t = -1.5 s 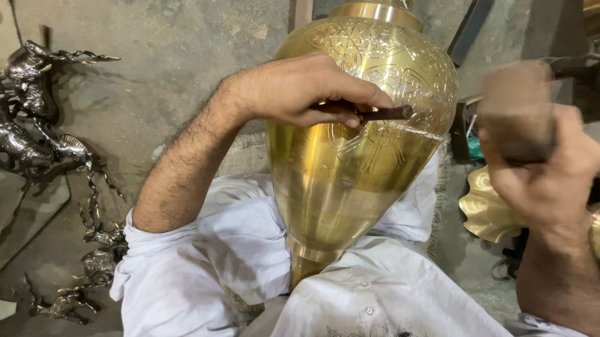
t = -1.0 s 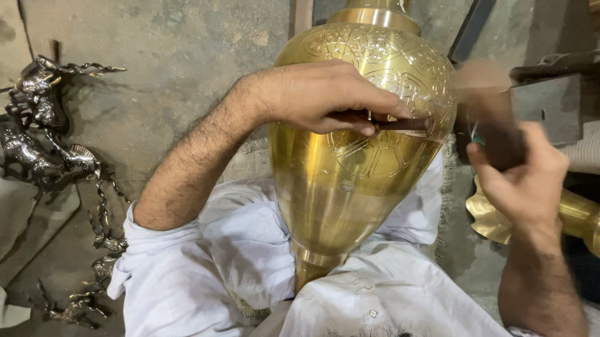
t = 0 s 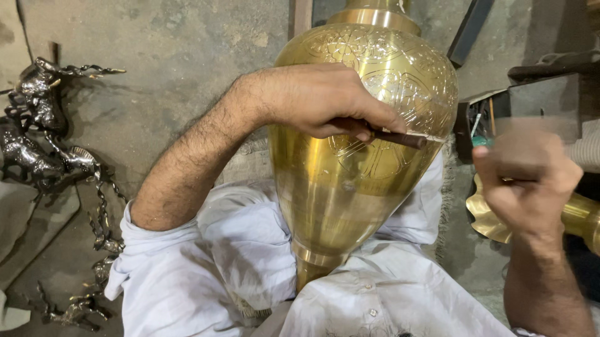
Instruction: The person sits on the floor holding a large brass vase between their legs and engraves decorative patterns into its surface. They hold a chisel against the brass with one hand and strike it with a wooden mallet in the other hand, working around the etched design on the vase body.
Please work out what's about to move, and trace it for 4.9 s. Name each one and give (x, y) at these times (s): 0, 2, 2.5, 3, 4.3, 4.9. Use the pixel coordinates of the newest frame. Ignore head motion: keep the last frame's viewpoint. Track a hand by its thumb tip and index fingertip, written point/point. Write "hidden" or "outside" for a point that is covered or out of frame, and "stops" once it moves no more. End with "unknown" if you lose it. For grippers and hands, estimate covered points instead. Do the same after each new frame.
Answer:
dark metal chisel: (397, 139) (284, 123) (289, 108) (301, 91) (379, 71) (353, 64)
wooden mallet stick: (525, 154) hidden hidden (303, 39) (525, 5) outside
left hand: (371, 144)/(413, 132) (301, 127)/(279, 116) (307, 114)/(292, 101) (323, 98)/(314, 76) (359, 104)/(382, 62) (360, 92)/(364, 39)

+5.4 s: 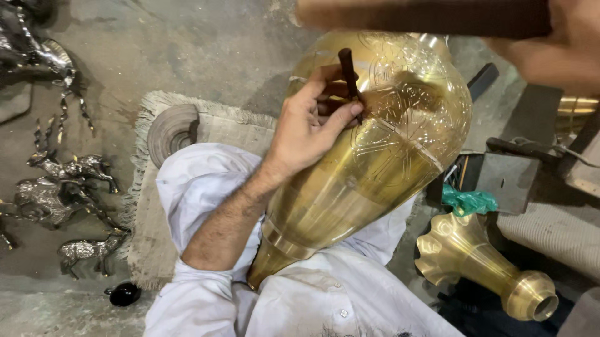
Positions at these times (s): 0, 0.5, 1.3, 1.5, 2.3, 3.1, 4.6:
dark metal chisel: (352, 82) (331, 92) (364, 89) (389, 95) (353, 95) (331, 94) (330, 86)
wooden mallet stick: (474, 44) (440, 30) (474, 56) (458, 88) (464, 64) hidden (482, 79)
left hand: (360, 102)/(356, 78) (349, 106)/(339, 82) (364, 112)/(371, 75) (384, 120)/(404, 74) (354, 117)/(359, 85) (342, 114)/(339, 76) (339, 111)/(337, 77)

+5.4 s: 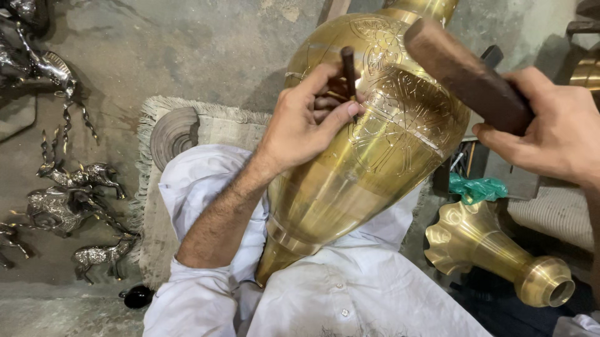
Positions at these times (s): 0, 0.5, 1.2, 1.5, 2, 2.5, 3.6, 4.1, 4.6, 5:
dark metal chisel: (352, 80) (410, 105) (410, 109) (389, 87) (337, 87) (323, 104) (316, 115) (325, 105) (321, 102) (331, 101)
wooden mallet stick: (473, 80) (479, 89) (554, 82) (479, 54) (364, 20) (364, 39) (280, 97) (282, 81) (260, 65) (276, 84)
left hand: (353, 106)/(356, 74) (381, 124)/(417, 92) (384, 127)/(418, 99) (370, 115)/(388, 71) (348, 108)/(343, 84) (340, 117)/(326, 98) (336, 119)/(313, 101) (340, 116)/(326, 101) (338, 114)/(324, 100) (342, 115)/(329, 102)
right hand: (482, 132)/(502, 88) (499, 139)/(523, 103) (494, 131)/(532, 97) (488, 96)/(500, 52) (401, 38)/(393, 11) (448, 36)/(444, 19) (322, 25)/(364, 23) (341, 43)/(353, 28) (326, 44)/(321, 20) (339, 61)/(329, 39)

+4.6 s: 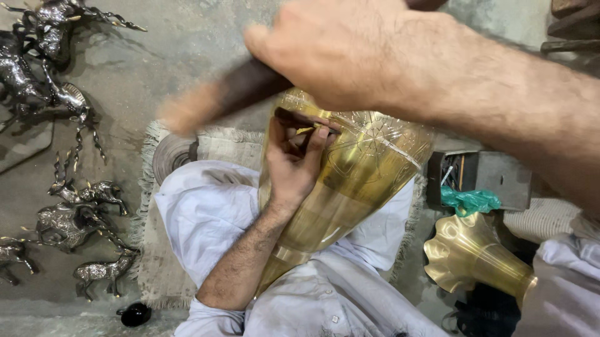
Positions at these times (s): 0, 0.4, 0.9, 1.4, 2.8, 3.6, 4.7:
dark metal chisel: (307, 120) (315, 118) (320, 114) (396, 133) (396, 145) (390, 153) (385, 149)
wooden mallet stick: (244, 86) (260, 103) (351, 60) (544, 162) (519, 174) (465, 175) (529, 198)
left hand: (322, 130)/(309, 117) (326, 130)/(314, 119) (330, 130)/(322, 117) (366, 147)/(397, 128) (365, 153)/(403, 138) (361, 158)/(398, 147) (357, 154)/(392, 145)
right hand: (300, 67)/(295, 48) (315, 81)/(305, 63) (439, 72)/(428, 48) (481, 164)/(509, 151) (451, 172)/(477, 164) (447, 181)/(478, 172) (454, 185)/(484, 173)

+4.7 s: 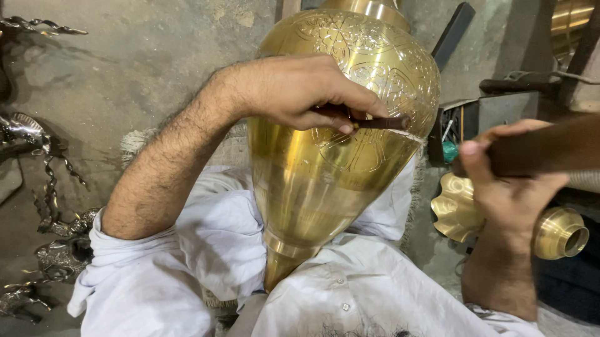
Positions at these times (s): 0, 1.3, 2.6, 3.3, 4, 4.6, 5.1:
dark metal chisel: (382, 124) (257, 124) (298, 68) (369, 83) (365, 84) (297, 104) (287, 111)
wooden mallet stick: (544, 150) (495, 231) (481, 99) (467, 75) (502, 23) (361, 28) (400, 33)
left hand: (352, 133)/(389, 117) (272, 142)/(262, 115) (310, 95)/(306, 54) (353, 111)/(366, 71) (345, 114)/(354, 78) (314, 125)/(296, 107) (311, 122)/(293, 114)
right hand: (460, 146)/(491, 129) (379, 172)/(398, 161) (437, 155)/(448, 135) (492, 111)/(523, 87) (494, 72)/(505, 44) (431, 32)/outside unknown

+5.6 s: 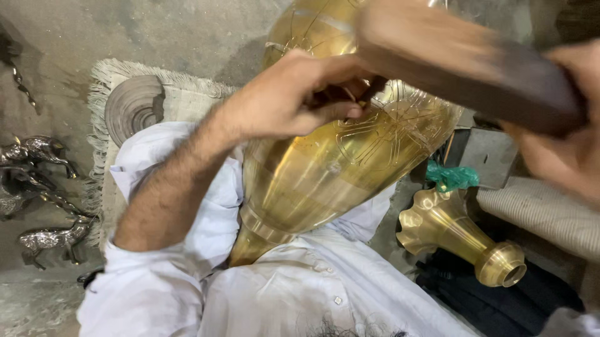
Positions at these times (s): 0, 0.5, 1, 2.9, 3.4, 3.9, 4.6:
dark metal chisel: (372, 92) (403, 120) (379, 86) (318, 58) (370, 66) (412, 108) (414, 114)
wooden mallet stick: (478, 67) (475, 127) (479, 112) hidden (480, 39) (499, 137) (560, 147)
left hand: (375, 111)/(400, 71) (369, 134)/(412, 115) (362, 110)/(391, 76) (338, 76)/(324, 38) (357, 88)/(375, 49) (380, 121)/(426, 107) (376, 122)/(416, 112)
right hand: (497, 113)/(526, 60) (472, 164)/(510, 144) (473, 153)/(511, 129) unknown

